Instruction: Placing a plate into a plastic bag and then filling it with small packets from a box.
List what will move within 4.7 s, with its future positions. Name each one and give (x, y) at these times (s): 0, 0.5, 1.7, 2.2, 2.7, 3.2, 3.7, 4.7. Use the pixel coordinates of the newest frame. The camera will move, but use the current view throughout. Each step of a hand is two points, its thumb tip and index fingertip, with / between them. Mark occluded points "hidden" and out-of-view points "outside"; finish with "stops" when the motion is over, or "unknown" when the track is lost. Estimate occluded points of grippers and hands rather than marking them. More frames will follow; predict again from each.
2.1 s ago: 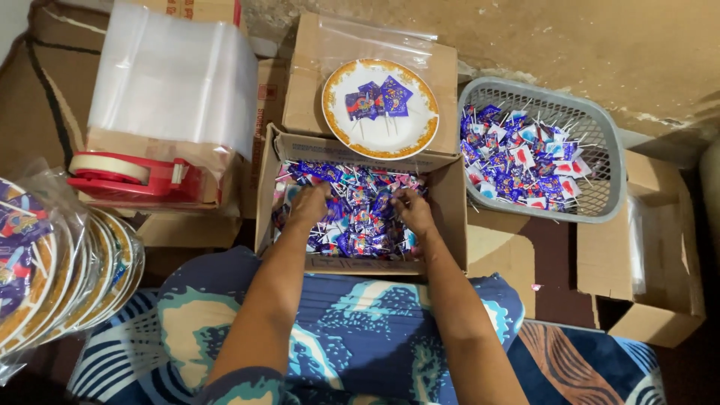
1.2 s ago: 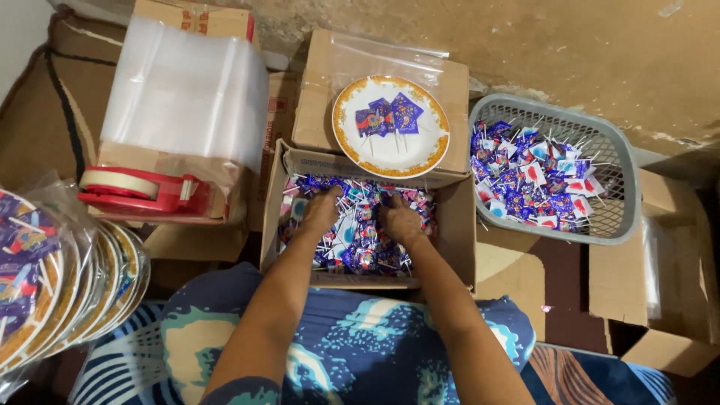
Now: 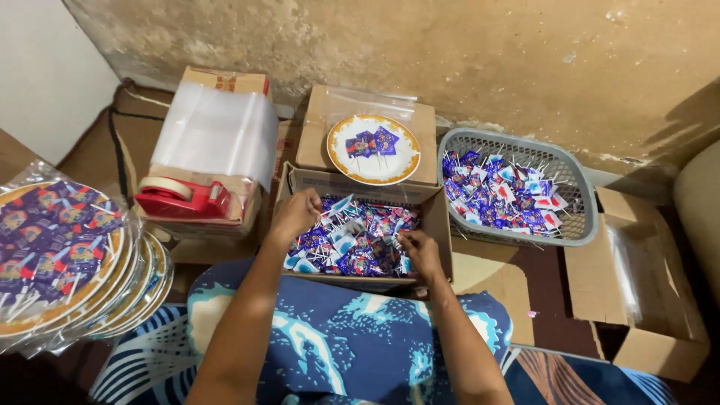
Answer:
purple wrapped lollipop: (335, 206) (364, 164) (364, 166) (365, 167) (367, 167) (370, 156) (368, 147) (361, 146)
purple wrapped lollipop: (393, 232) (392, 164) (385, 166) (387, 159) (390, 157) (392, 147) (386, 144) (379, 141)
left hand: (318, 218)/(319, 208) (351, 171)/(356, 162) (353, 176)/(355, 169) (354, 177)/(356, 169) (354, 176)/(356, 169) (360, 169)/(364, 165) (358, 150)/(355, 145) (325, 212)/(330, 202)
right hand: (396, 239)/(396, 236) (404, 179)/(403, 176) (396, 179)/(396, 177) (394, 172)/(396, 173) (396, 173)/(397, 173) (399, 161)/(400, 160) (386, 152)/(390, 148) (391, 222)/(390, 219)

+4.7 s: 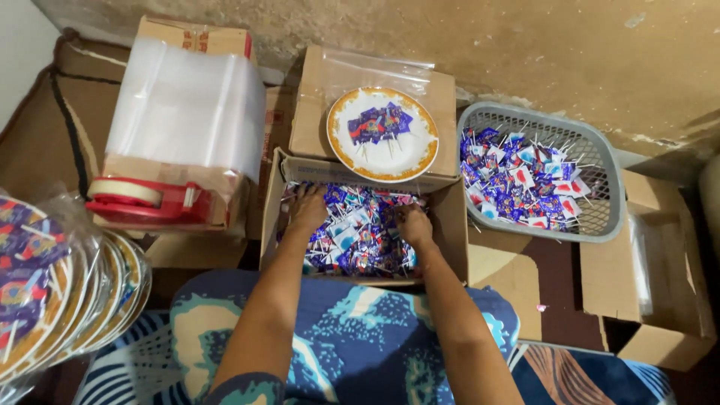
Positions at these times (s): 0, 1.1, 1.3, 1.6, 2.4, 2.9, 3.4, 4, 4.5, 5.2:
purple wrapped lollipop: hidden hidden hidden hidden hidden (321, 205) (372, 145) (375, 154) stops
purple wrapped lollipop: hidden hidden hidden hidden hidden (408, 200) (412, 142) (411, 140) (415, 127) (413, 152)
left hand: (322, 204)/(327, 190) (317, 221)/(322, 216) (315, 233)/(330, 217) (313, 231)/(322, 231) (308, 219)/(314, 220) (304, 218)/(309, 211) (362, 170)/(363, 157) (368, 171)/(368, 160) (373, 169)/(371, 159) (373, 168)/(370, 155)
right hand: (396, 214)/(395, 210) (363, 221)/(355, 204) (358, 231)/(357, 222) (394, 200)/(395, 198) (391, 229)/(385, 226) (419, 223)/(414, 216) (424, 153)/(424, 154) (423, 154)/(419, 155) (426, 145)/(427, 145) (425, 163)/(426, 162)

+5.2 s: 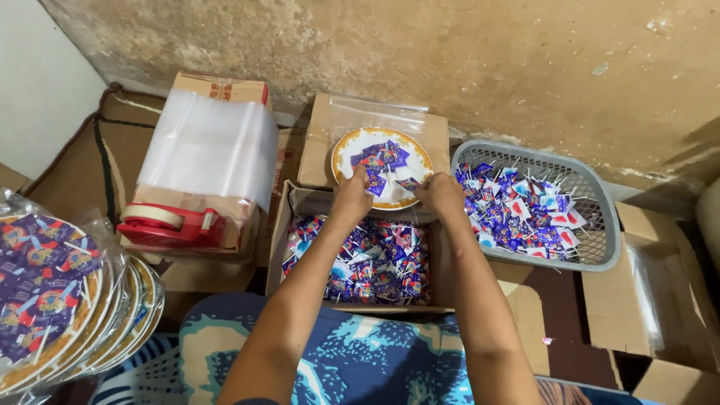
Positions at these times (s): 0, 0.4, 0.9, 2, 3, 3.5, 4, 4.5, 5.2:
purple wrapped lollipop: (375, 183) (376, 186) (371, 181) (363, 170) (366, 161) (360, 152) stops
purple wrapped lollipop: (408, 183) (407, 172) (399, 179) (387, 186) (395, 167) (391, 161) stops
left hand: (372, 196)/(368, 184) (374, 197)/(370, 185) (368, 193)/(364, 183) (357, 186)/(355, 178) (364, 180)/(361, 169) (319, 226)/(313, 220) (321, 241)/(324, 234) (323, 256)/(325, 250) (317, 255)/(322, 250)
right hand: (420, 193)/(421, 192) (419, 187)/(418, 186) (411, 187)/(412, 189) (401, 196)/(400, 197) (403, 181)/(404, 181) (429, 215)/(427, 216) (403, 247)/(403, 244) (393, 252)/(393, 256) (389, 245)/(389, 240)

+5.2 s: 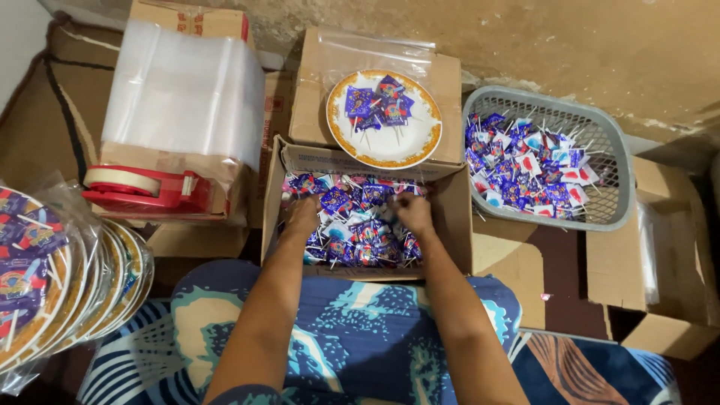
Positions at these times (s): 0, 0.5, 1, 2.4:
purple wrapped lollipop: (334, 201) (323, 186) (366, 134) (390, 139)
purple wrapped lollipop: (388, 209) (391, 212) (413, 133) (422, 121)
left hand: (313, 215)/(318, 209) (299, 204)/(306, 197) (356, 157)/(356, 148) (357, 134)/(366, 111)
right hand: (390, 205)/(390, 200) (408, 221)/(403, 220) (425, 148)/(424, 145) (440, 140)/(442, 143)

